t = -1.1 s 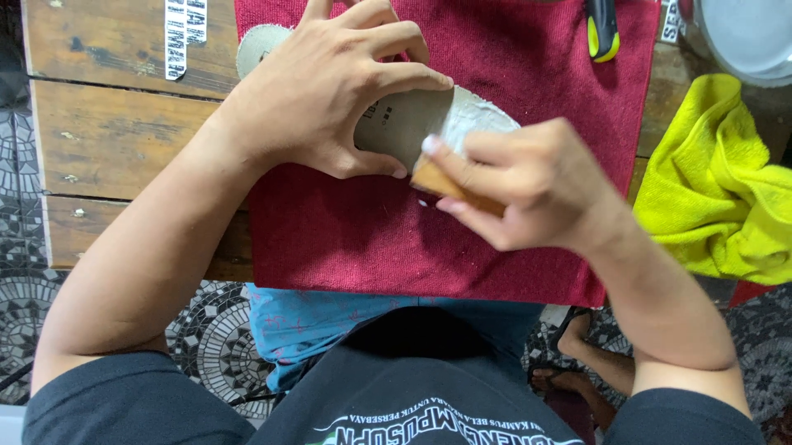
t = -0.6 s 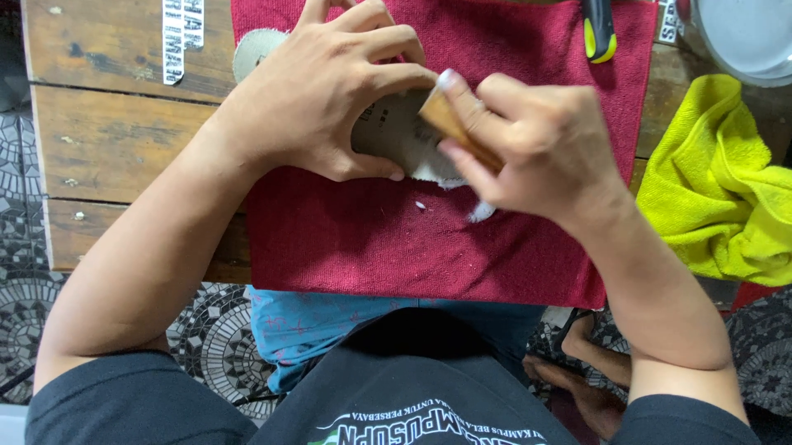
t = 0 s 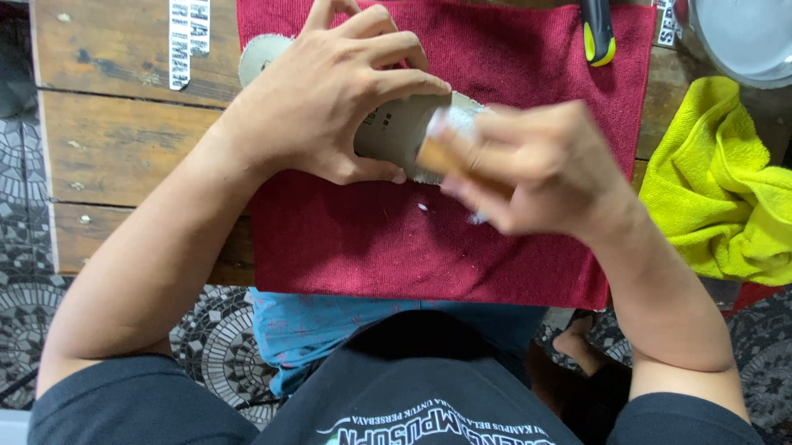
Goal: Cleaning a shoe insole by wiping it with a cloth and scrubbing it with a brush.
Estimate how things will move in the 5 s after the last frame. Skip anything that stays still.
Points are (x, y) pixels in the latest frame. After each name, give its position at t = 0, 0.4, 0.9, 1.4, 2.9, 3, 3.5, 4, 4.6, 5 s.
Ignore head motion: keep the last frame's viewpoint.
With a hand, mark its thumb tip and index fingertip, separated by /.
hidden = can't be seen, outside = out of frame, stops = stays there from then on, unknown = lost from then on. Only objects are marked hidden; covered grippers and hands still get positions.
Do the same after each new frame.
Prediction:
wooden scrub brush: (468, 171) (496, 143) (475, 187) (469, 154) (489, 176) (466, 185) (469, 143) (502, 137) (457, 171) (457, 166)
right hand: (444, 174)/(433, 129) (474, 148)/(469, 96) (450, 203)/(435, 157) (444, 168)/(438, 114) (465, 188)/(457, 145) (437, 202)/(425, 156) (437, 153)/(433, 107) (469, 148)/(468, 93) (426, 185)/(415, 135) (425, 178)/(414, 132)

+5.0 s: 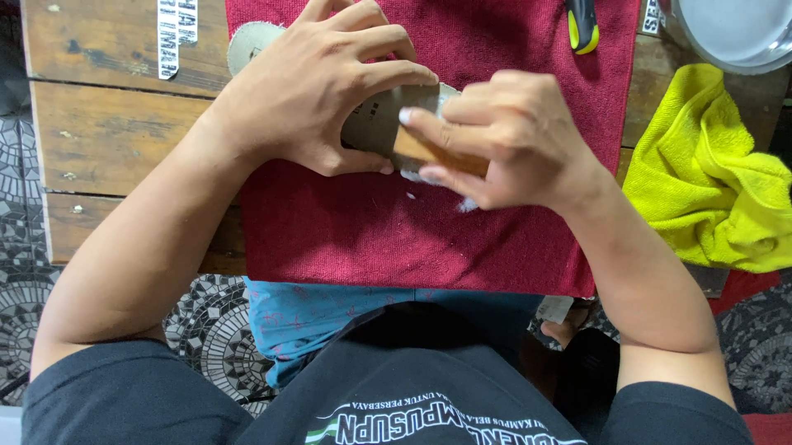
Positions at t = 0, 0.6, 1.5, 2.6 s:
wooden scrub brush: (445, 152) (481, 160) (468, 126) (504, 142)
right hand: (415, 164)/(402, 119) (453, 179)/(444, 134) (434, 133)/(436, 79) (472, 161)/(464, 108)

